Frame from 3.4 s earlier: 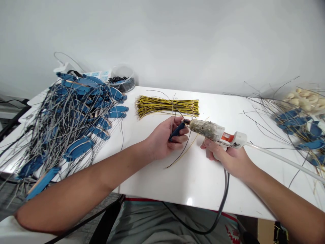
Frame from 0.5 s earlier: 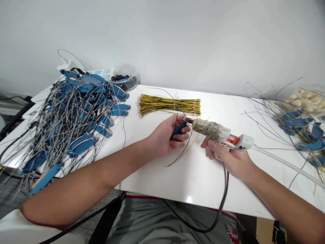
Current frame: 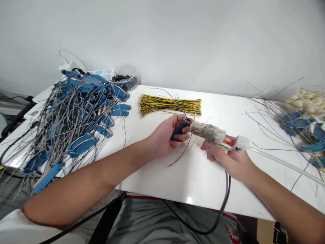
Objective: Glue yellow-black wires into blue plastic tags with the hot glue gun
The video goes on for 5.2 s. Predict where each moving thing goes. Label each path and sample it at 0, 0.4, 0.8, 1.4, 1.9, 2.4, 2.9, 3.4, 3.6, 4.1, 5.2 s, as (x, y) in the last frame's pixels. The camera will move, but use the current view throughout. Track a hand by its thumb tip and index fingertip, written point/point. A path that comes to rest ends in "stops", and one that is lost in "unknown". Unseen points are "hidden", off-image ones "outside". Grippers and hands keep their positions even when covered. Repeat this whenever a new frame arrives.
white hot glue gun: (220, 137) (220, 136) (222, 137) (224, 132) (230, 131) (228, 132) (228, 131) (246, 112) (247, 111) (246, 117) (238, 116)
blue plastic tag with wires: (180, 128) (180, 129) (179, 128) (179, 129) (179, 128) (179, 128) (179, 128) (178, 127) (178, 127) (179, 128) (185, 136)
left hand: (187, 119)/(188, 124) (188, 119)/(187, 125) (188, 118)/(186, 126) (187, 119)/(184, 126) (186, 117)/(187, 124) (187, 118)/(185, 125) (186, 118)/(187, 125) (185, 119)/(189, 122) (185, 119)/(190, 122) (186, 120)/(191, 123) (193, 128)/(192, 134)
right hand: (207, 144)/(205, 150) (207, 144)/(205, 150) (208, 144)/(205, 149) (210, 139)/(206, 146) (213, 138)/(208, 145) (211, 138)/(207, 145) (212, 137)/(207, 144) (243, 117)/(228, 121) (241, 113)/(234, 117) (235, 111)/(237, 123) (197, 136)/(199, 138)

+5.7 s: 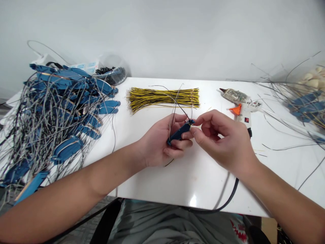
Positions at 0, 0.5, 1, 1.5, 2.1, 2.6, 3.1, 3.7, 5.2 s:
left hand: (189, 119)/(186, 130) (190, 121)/(185, 130) (191, 121)/(187, 129) (190, 119)/(187, 129) (190, 118)/(189, 133) (192, 112)/(195, 139) (191, 112)/(185, 140) (190, 111)/(182, 138) (191, 111)/(180, 140)
right hand: (196, 132)/(198, 129) (195, 130)/(196, 126) (195, 128)/(195, 126) (196, 125)/(195, 125) (196, 123)/(197, 126) (200, 123)/(201, 126) (199, 125)/(201, 126) (200, 125)/(202, 129) (200, 129)/(204, 134)

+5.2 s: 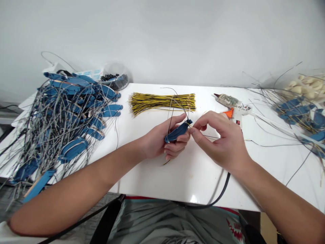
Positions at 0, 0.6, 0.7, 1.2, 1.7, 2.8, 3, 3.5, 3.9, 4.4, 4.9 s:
white hot glue gun: (235, 107) (235, 107) (235, 107) (236, 106) (248, 89) (226, 121) (227, 120) (227, 120) (229, 120) (229, 120) (231, 120)
blue plastic tag with wires: (178, 131) (178, 132) (177, 132) (177, 128) (177, 128) (174, 124) stops
left hand: (187, 114)/(177, 140) (188, 116)/(178, 140) (187, 115)/(178, 140) (186, 113)/(177, 136) (186, 112)/(176, 136) (182, 109)/(175, 132) stops
right hand: (195, 130)/(197, 134) (195, 128)/(197, 131) (203, 121)/(203, 125) (226, 115)/(242, 127) (240, 105)/(247, 109) (214, 131)/(210, 139) (213, 130)/(210, 139) (213, 131)/(212, 140) (215, 132)/(213, 142) (214, 132)/(213, 142) (216, 131)/(213, 137)

